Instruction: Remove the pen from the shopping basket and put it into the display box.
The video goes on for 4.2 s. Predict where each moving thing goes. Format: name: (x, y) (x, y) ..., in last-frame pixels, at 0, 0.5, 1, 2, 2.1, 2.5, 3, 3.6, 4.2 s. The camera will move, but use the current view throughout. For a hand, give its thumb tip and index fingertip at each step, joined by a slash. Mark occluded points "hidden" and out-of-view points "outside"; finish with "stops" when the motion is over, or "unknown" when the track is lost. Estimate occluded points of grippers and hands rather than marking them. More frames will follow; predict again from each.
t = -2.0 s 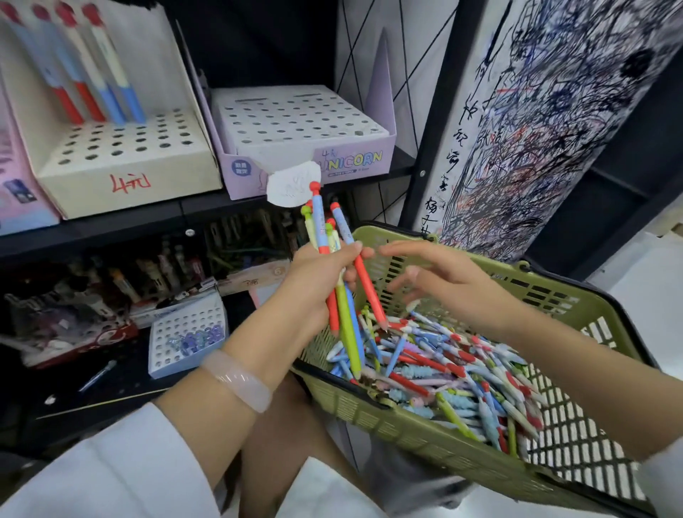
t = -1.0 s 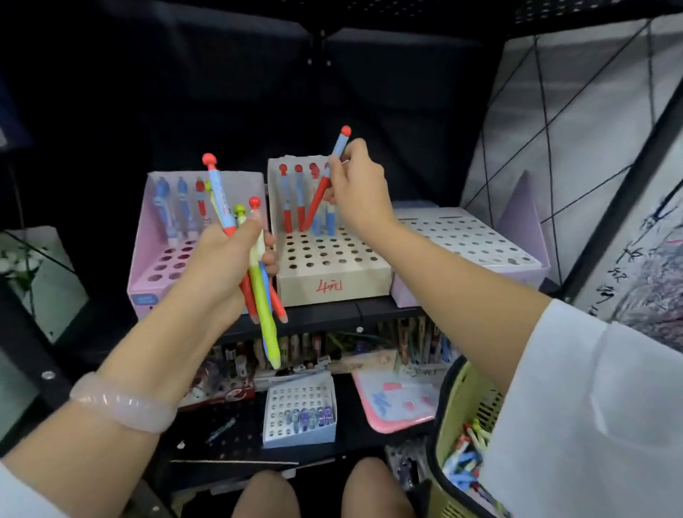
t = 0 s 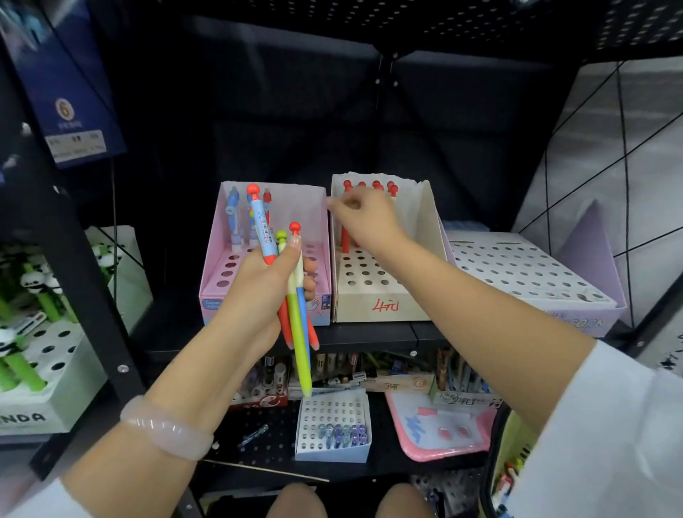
blue and white pen with red top: (300, 288) (351, 256) (391, 212) (388, 222) stops
lime green pen: (295, 317) (326, 317) (331, 317) (345, 321) (352, 322) (377, 300) (441, 187) (406, 212) (415, 206)
red and light-blue pen: (313, 334) (340, 336) (313, 292) (328, 299) (335, 299) (361, 276) (348, 280) (347, 282) (349, 290)
lime green pen: hidden hidden (312, 328) (323, 334) (329, 336) (355, 308) (338, 307) (329, 289) (332, 296)
red and light-blue pen: (271, 263) (294, 268) (291, 276) (301, 284) (308, 285) (334, 259) (326, 265) (322, 273) (322, 277)
left hand: (298, 230)/(305, 249) (314, 235)/(326, 251) (316, 245)/(326, 262) (324, 250)/(333, 250) (331, 250)/(341, 250) (356, 228)/(364, 228) (344, 233)/(350, 244) (350, 241)/(360, 255) (354, 243)/(363, 254)
right hand: (330, 195)/(330, 204) (363, 198)/(357, 203) (403, 170)/(406, 172) (328, 283)/(332, 289) (330, 283)/(339, 290) (352, 255)/(351, 265) (453, 162)/(456, 167) (415, 205)/(414, 205) (360, 214)/(358, 236)

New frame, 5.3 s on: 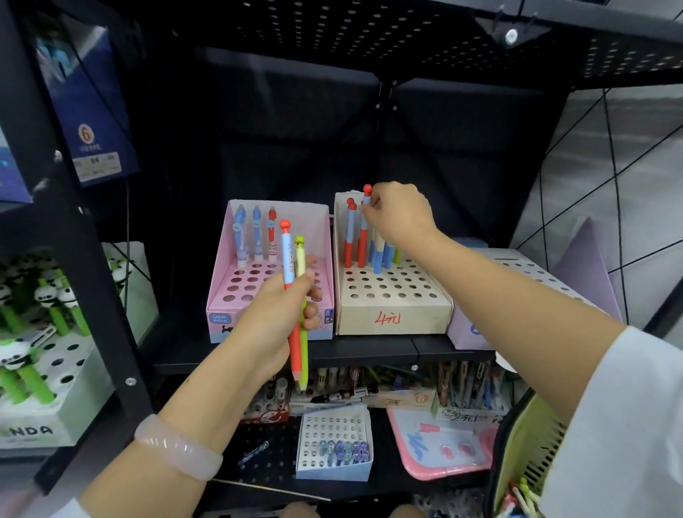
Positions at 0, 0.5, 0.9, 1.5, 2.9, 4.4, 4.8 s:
lime green pen: (302, 314) (307, 312) (344, 292) (431, 218) (411, 229) stops
red and light-blue pen: (290, 297) (292, 296) (323, 291) (335, 284) (354, 222) hidden hidden
left hand: (310, 268)/(321, 258) (315, 265)/(319, 271) (345, 259)/(360, 264) (344, 254)/(349, 272) (334, 253)/(333, 232) (582, 502)/(580, 472) outside/(587, 505)
right hand: (366, 199)/(374, 213) (368, 203)/(375, 186) (349, 246)/(345, 258) (440, 192)/(444, 195) (356, 200)/(353, 211) (601, 513)/(584, 502) outside

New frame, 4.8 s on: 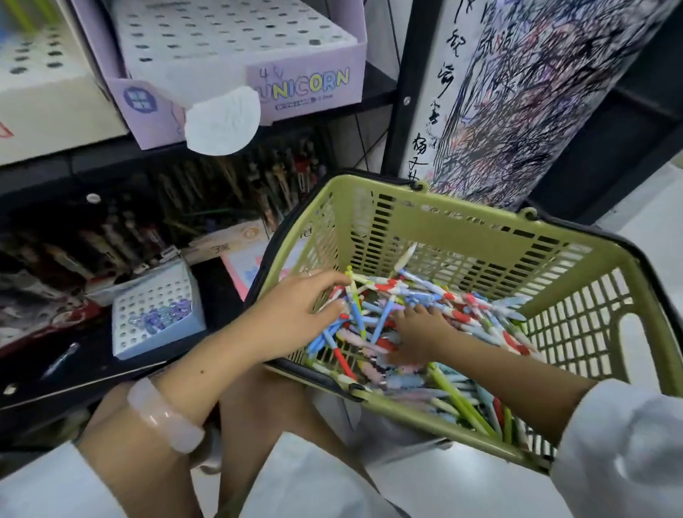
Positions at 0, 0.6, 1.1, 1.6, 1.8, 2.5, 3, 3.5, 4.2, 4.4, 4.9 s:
red and light-blue pen: hidden hidden (412, 195) (362, 127) (388, 131) hidden hidden hidden hidden hidden hidden
red and light-blue pen: hidden hidden (399, 202) (371, 133) (412, 76) outside outside outside outside outside outside
pink unicorn pen: hidden hidden (372, 181) (359, 116) (397, 71) outside outside outside outside outside outside
pink unicorn pen: hidden hidden (383, 194) (333, 126) (377, 68) hidden hidden hidden outside outside outside
light-blue unicorn pen: hidden hidden (375, 314) (348, 227) (306, 236) outside outside outside outside outside outside
light-blue unicorn pen: hidden hidden (355, 314) (306, 256) (263, 267) outside outside outside outside outside outside
left hand: (347, 295)/(356, 273) (338, 282)/(352, 274) (411, 267)/(400, 240) (336, 260)/(354, 229) (299, 268)/(290, 268) outside outside outside outside outside outside
right hand: (383, 355)/(399, 316) (408, 320)/(405, 305) (369, 229)/(371, 235) (331, 158)/(326, 144) (358, 130)/(353, 105) outside outside outside outside outside outside

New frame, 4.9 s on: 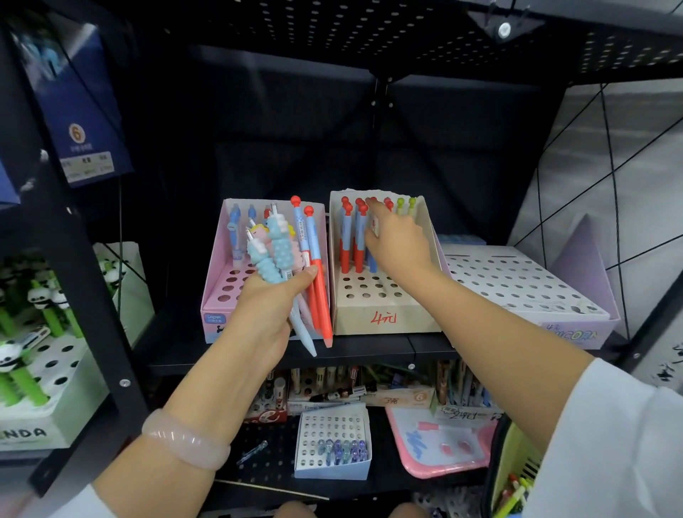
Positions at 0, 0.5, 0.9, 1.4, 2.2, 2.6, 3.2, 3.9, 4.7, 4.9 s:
red and light-blue pen: (318, 276) (336, 249) (362, 230) (348, 245) stops
red and light-blue pen: (306, 263) (309, 265) (305, 275) (306, 276) (385, 223) (363, 244) (374, 235) stops
pink unicorn pen: (298, 262) (299, 263) (296, 268) (296, 278) (321, 294) (314, 295) (386, 250) (460, 226) (454, 234) (454, 234)
pink unicorn pen: (263, 235) (264, 236) (261, 244) (258, 243) (280, 252) (302, 314) (332, 324) (404, 262) (411, 257) (463, 208)
light-blue unicorn pen: (285, 269) (287, 270) (283, 277) (281, 278) (297, 280) (293, 283) (326, 283) (399, 250) stops
light-blue unicorn pen: (283, 293) (283, 294) (278, 301) (277, 304) (294, 309) (286, 310) (315, 313) (389, 278) stops
left hand: (313, 267)/(308, 259) (311, 269)/(313, 265) (308, 276)/(312, 271) (309, 277)/(311, 273) (321, 274)/(322, 279) (316, 282)/(316, 284) (345, 277)/(346, 280) (408, 250)/(413, 242) (415, 247)/(420, 239) (411, 250)/(414, 247)
right hand: (372, 220)/(368, 194) (332, 220)/(331, 234) (356, 214)/(363, 220) (342, 244)/(351, 247) (384, 214)/(385, 223) (359, 247)/(364, 248) (396, 219)/(383, 234) (463, 209)/(464, 215) (411, 236)/(411, 249) (478, 185)/(469, 192)

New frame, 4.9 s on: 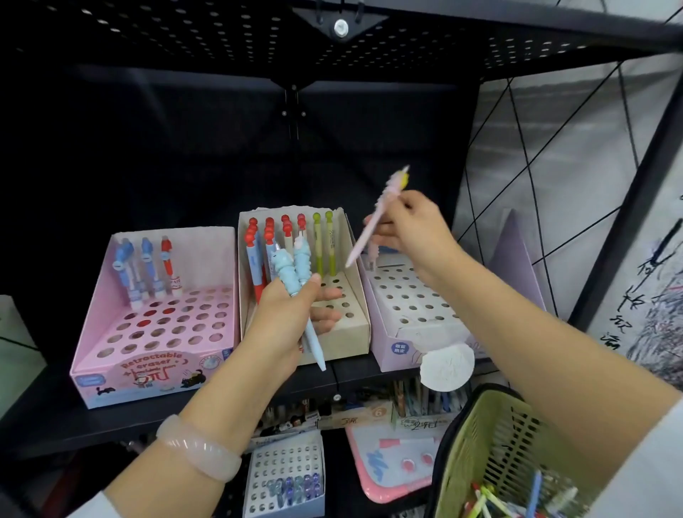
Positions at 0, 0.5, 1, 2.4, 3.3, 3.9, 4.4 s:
pink unicorn pen: (377, 218) (392, 238) (386, 246) stops
light-blue unicorn pen: (304, 273) (317, 276) (313, 271) (412, 245) stops
light-blue unicorn pen: (301, 307) (308, 306) (303, 304) (331, 288) (453, 225) (425, 244) (426, 246)
left hand: (319, 271)/(321, 268) (324, 274)/(330, 269) (317, 270)/(325, 262) (334, 263)/(342, 257) (358, 278)/(358, 252) (358, 278)/(363, 254) (476, 351)/(497, 334)
right hand: (385, 194)/(378, 202) (390, 232)/(393, 234) (385, 219)/(387, 217) (411, 248)/(416, 246) (456, 204)/(453, 212) (422, 240)/(424, 245) (481, 293)/(466, 291)

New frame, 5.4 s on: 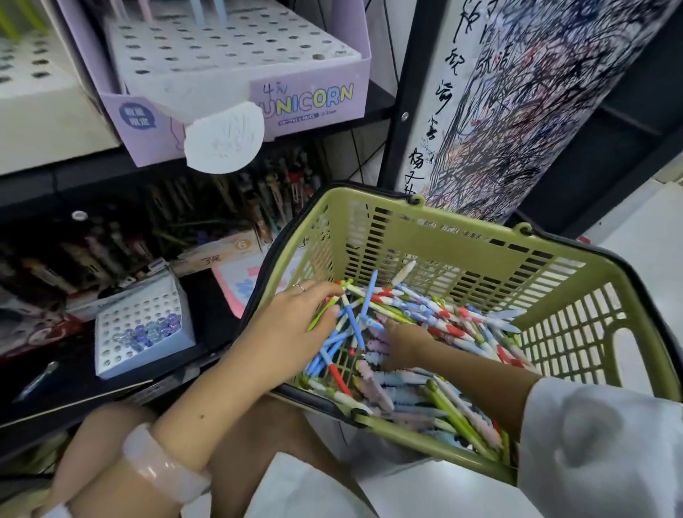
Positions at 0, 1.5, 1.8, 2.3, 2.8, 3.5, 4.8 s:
left hand: (340, 297)/(349, 281) outside unknown
right hand: (381, 364)/(386, 320) outside unknown

